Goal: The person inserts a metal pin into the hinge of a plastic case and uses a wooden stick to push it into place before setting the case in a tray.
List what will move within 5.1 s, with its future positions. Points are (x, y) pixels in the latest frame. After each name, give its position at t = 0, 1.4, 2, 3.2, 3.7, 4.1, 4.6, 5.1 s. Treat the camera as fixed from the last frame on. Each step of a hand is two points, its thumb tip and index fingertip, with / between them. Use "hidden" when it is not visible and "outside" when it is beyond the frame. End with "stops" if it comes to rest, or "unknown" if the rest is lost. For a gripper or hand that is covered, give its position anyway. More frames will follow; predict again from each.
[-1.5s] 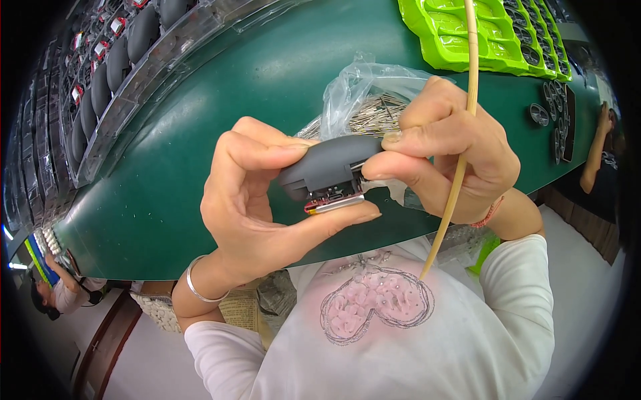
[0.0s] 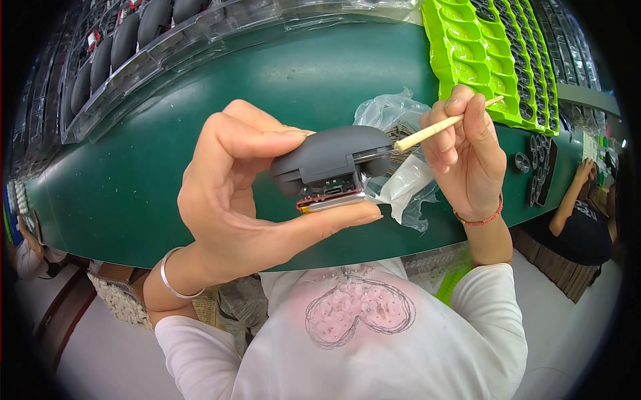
dark gray plastic earbud case: (332, 163) (330, 159) (330, 161) (333, 173) (333, 175) (325, 163) (334, 162) (358, 169)
wooden stick: (451, 122) (438, 126) (441, 125) (457, 115) (463, 135) (470, 159) (455, 162) (434, 177)
left hand: (352, 217)/(302, 137) (345, 200)/(300, 137) (346, 204)/(300, 137) (344, 223)/(301, 145) (347, 229)/(302, 152) (345, 219)/(301, 138) (338, 195)/(314, 129) (348, 203)/(346, 144)
right hand: (489, 98)/(452, 110) (477, 104)/(443, 115) (478, 106)/(444, 117) (497, 107)/(467, 103) (494, 131)/(420, 129) (514, 158)/(447, 151) (431, 166)/(396, 134) (380, 197)/(378, 152)

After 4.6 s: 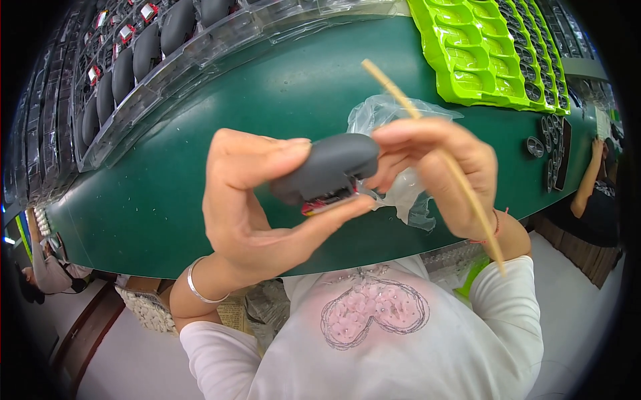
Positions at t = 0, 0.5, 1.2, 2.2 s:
dark gray plastic earbud case: (327, 170) (349, 175) (360, 172) (325, 145)
wooden stick: (448, 158) (429, 175) (438, 170) (454, 150)
left hand: (338, 200)/(298, 142) (346, 208)/(331, 153) (343, 206)/(320, 153) (330, 183)/(307, 102)
right hand: (421, 165)/(384, 135) (376, 200)/(368, 155) (376, 206)/(382, 169) (399, 160)/(396, 123)

